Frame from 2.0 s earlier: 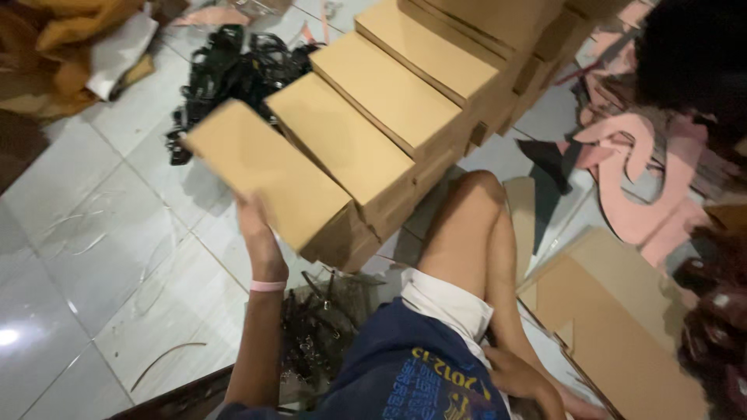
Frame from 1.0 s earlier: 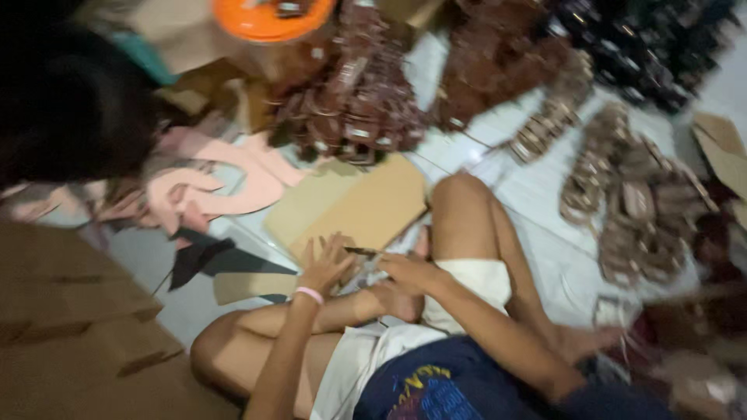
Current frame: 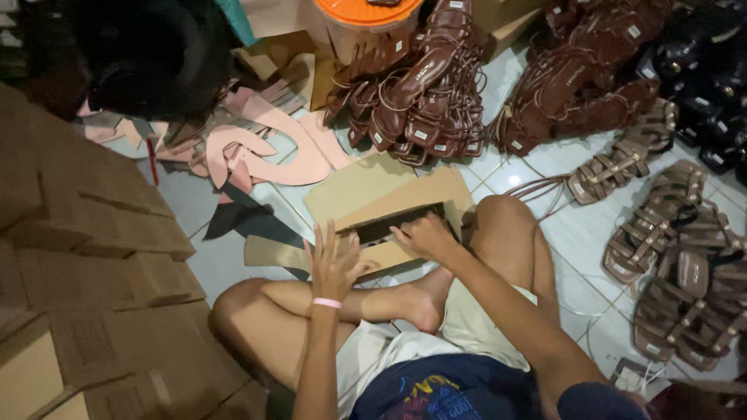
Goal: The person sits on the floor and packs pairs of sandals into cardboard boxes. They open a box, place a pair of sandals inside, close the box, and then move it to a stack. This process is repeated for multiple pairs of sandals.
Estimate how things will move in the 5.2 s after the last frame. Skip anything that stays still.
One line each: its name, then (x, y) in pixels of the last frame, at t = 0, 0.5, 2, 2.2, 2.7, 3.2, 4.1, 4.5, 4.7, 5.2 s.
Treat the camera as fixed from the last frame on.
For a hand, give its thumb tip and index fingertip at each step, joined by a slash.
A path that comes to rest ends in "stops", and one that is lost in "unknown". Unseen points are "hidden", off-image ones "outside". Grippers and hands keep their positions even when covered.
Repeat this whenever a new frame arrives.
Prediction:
folding cardboard shoe box: (391, 228) (382, 233) (386, 223) (389, 227) (386, 231) (382, 232) (367, 229) (359, 216) (361, 216) (357, 222)
left hand: (360, 266)/(354, 244) (350, 247)/(331, 230) (355, 244)/(334, 223) (355, 243)/(334, 222) (358, 240)/(336, 216) (357, 248)/(346, 238) (303, 239)/(303, 228) (302, 203)/(312, 229) (303, 219)/(315, 217) (326, 255)/(311, 245)
right hand: (395, 236)/(407, 236) (435, 212)/(438, 200) (445, 223)/(448, 194) (443, 222)/(446, 198) (428, 247)/(417, 215) (422, 231)/(415, 218) (419, 213)/(434, 200) (433, 226)/(412, 213) (433, 229)/(414, 214) (423, 216)/(425, 192)

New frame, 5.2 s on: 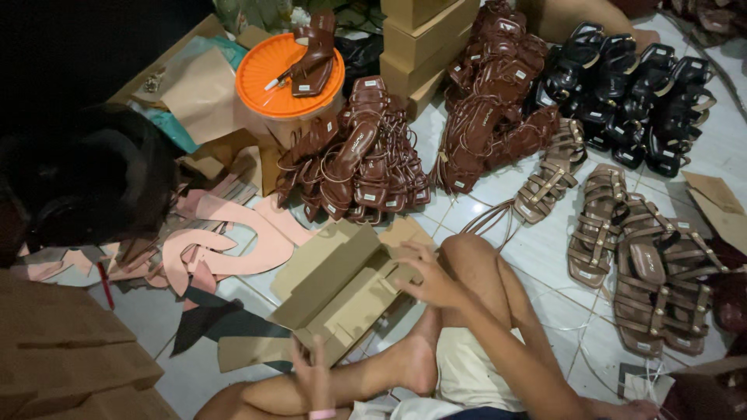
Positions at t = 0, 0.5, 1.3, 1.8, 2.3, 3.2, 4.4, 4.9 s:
folding cardboard shoe box: (341, 297) (349, 299) (362, 260) (336, 233) (339, 292) (353, 283) stops
taupe studded strappy sandal: (543, 190) (543, 190) (543, 190) (543, 190) (543, 190) (543, 190) (450, 299) (478, 316)
taupe studded strappy sandal: (565, 146) (565, 146) (565, 146) (565, 146) (565, 146) (565, 146) (391, 318) (406, 361)
left hand: (310, 341)/(295, 332) (329, 334)/(299, 326) (220, 265)/(182, 246) (151, 88)/(123, 58) (162, 267)/(144, 233) (417, 347)/(416, 345) (373, 321)/(371, 301) (368, 368)/(369, 357)
right hand: (399, 286)/(396, 263) (402, 292)/(398, 267) (400, 279)/(396, 259) (401, 265)/(397, 246) (394, 287)/(391, 266) (556, 187)/(579, 189) (505, 285)/(496, 274) (506, 293)/(493, 270)

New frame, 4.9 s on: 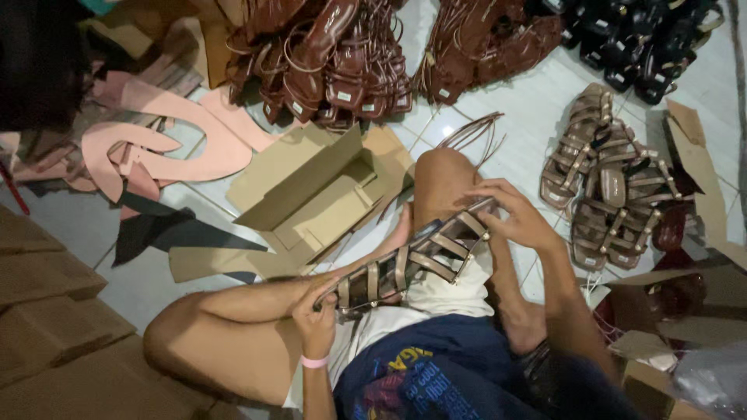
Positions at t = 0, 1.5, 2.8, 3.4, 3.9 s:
folding cardboard shoe box: (317, 201) (317, 201) (317, 201) (319, 215) (329, 223)
taupe studded strappy sandal: (449, 239) (444, 214) (385, 222) (316, 224) (315, 245)
taupe studded strappy sandal: (373, 283) (360, 256) (327, 212) (328, 245) (328, 245)
left hand: (333, 289)/(334, 278) (296, 279)/(318, 262) (289, 233)/(287, 216) (290, 261)/(286, 238) (316, 289)/(269, 270)
right hand: (479, 215)/(469, 191) (465, 217)/(477, 223) (431, 177)/(422, 179) (371, 198)/(359, 182) (383, 206)/(377, 182)

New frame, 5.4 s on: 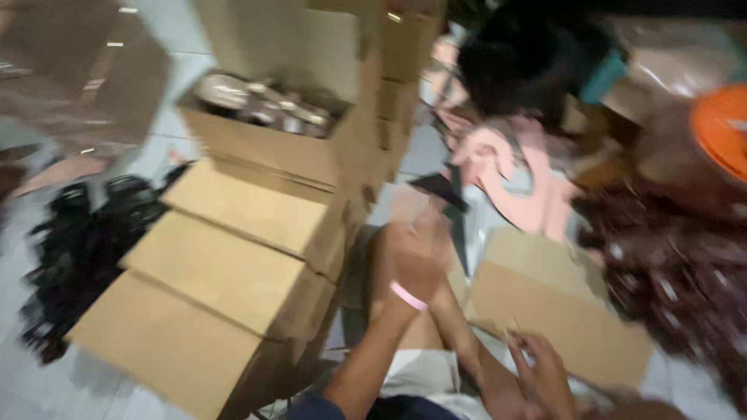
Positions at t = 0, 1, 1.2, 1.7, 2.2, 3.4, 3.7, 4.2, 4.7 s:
folding cardboard shoe box: (558, 317) (566, 293) (530, 284) (543, 295) (551, 290) (556, 301) (554, 301) (547, 293) (543, 284)
left hand: (443, 237)/(443, 205) (529, 318)/(528, 266) (496, 264)/(486, 233) (514, 282)/(534, 264) (529, 273)/(536, 245) (532, 284)/(541, 265) (533, 283)/(543, 266) (531, 284)/(523, 283) (541, 284)/(532, 260)
right hand: (512, 345)/(514, 330) (589, 357)/(601, 326) (560, 326)/(573, 318) (562, 303)/(573, 316) (621, 324)/(629, 322) (620, 356)/(635, 337) (618, 356)/(624, 332) (615, 347)/(611, 315) (594, 309)/(633, 293)

